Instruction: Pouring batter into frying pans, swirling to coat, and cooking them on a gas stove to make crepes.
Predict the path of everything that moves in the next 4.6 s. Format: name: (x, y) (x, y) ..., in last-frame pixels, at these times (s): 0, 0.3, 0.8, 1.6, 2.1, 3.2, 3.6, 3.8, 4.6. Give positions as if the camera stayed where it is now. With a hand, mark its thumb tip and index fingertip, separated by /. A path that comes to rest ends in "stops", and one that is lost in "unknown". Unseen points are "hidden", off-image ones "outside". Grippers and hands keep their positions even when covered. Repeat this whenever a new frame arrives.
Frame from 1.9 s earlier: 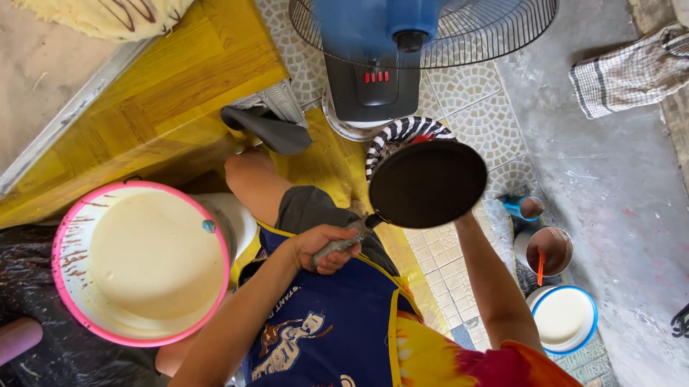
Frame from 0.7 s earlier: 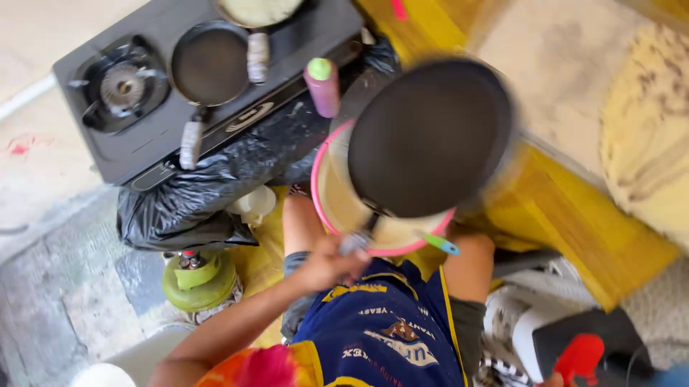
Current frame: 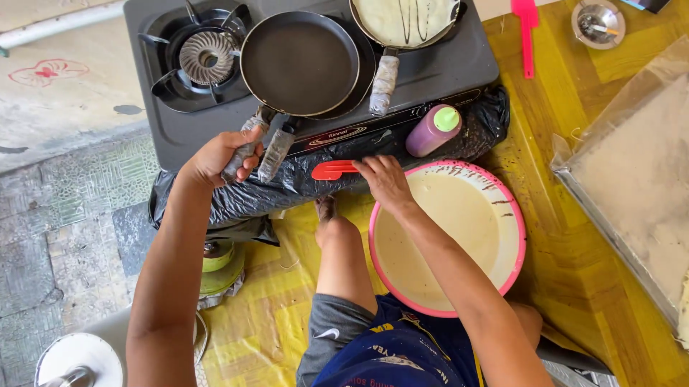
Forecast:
black frying pan with wrapped handle: (299, 65) (309, 67) (317, 74) stops
black frying pan with batter-flecked rim: (407, 16) (407, 16) (407, 16) (407, 16) (407, 16) outside outside (494, 8) outside
red spatula: (336, 169) (374, 156) stops
squeeze bottle with green cap: (433, 131) (433, 131) (396, 164) (307, 165) (297, 166) stops
crepe with chocolate drizzle: (407, 15) (407, 15) (407, 15) (407, 15) (407, 15) (407, 15) outside (492, 6) outside
left hand: (258, 125)/(261, 152) (268, 117)/(265, 153) (213, 160)/(217, 163) (306, 260)/(290, 251) (369, 241)/(363, 221) (391, 87)/(372, 114) (409, 78)/(396, 92) (444, 117)/(438, 117) (540, 364)/(523, 363)
right hand: (364, 176)/(354, 164) (407, 152)/(461, 134) (370, 180)/(397, 146) (319, 187)/(334, 148) (421, 129)/(446, 106) (424, 121)/(439, 137) (421, 104)/(395, 110) (435, 108)/(415, 96) outside

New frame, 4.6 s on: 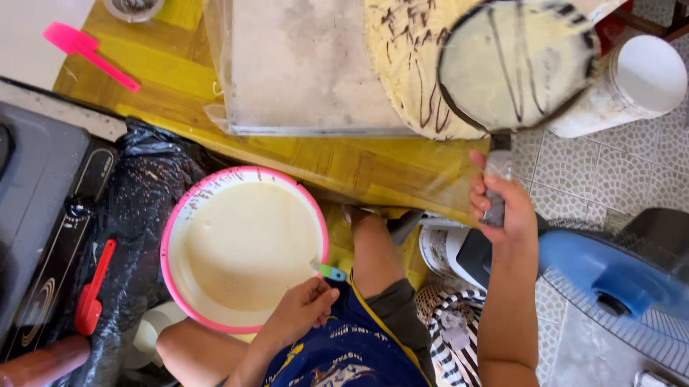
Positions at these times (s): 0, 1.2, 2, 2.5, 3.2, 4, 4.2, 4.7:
black frying pan with batter-flecked rim: (517, 67) outside (179, 29) (201, 60) (118, 90) outside (145, 260) (506, 365)
red spatula: (94, 292) (94, 292) (94, 292) (94, 292) (94, 292) (111, 264) (287, 212) (487, 332)
crepe with chocolate drizzle: (517, 65) outside outside outside outside hidden hidden hidden
left hand: (334, 292)/(328, 303) (321, 280)/(311, 290) (282, 169)/(273, 163) (277, 193)/(270, 189) (235, 220)/(230, 216) outside (210, 347)/(211, 353) (444, 384)/(422, 358)
right hand: (487, 176)/(471, 154) outside (346, 57)/(358, 75) (428, 3)/outside (373, 59)/(363, 47) (145, 253)/(120, 252) (315, 236)/(306, 214) (472, 350)/(474, 346)

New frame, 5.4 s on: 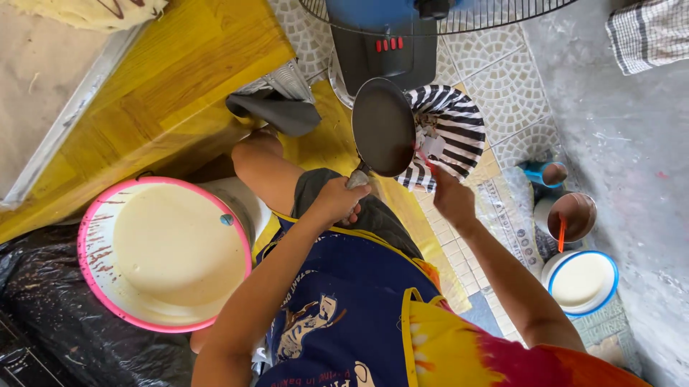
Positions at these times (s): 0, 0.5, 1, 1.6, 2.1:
black frying pan with batter-flecked rim: (383, 127) (393, 130) (421, 152) (401, 141) (303, 136)
red spatula: (424, 158) (459, 150) (461, 139) (462, 124) (413, 126)
left hand: (369, 186)/(354, 187) (364, 188)/(367, 200) (374, 200)/(380, 214) (328, 195)/(322, 183) (287, 263)/(278, 246)
right hand: (436, 181)/(432, 170) (453, 172)/(448, 165) (464, 164)/(463, 163) (480, 146)/(481, 141) (430, 133)/(435, 130)

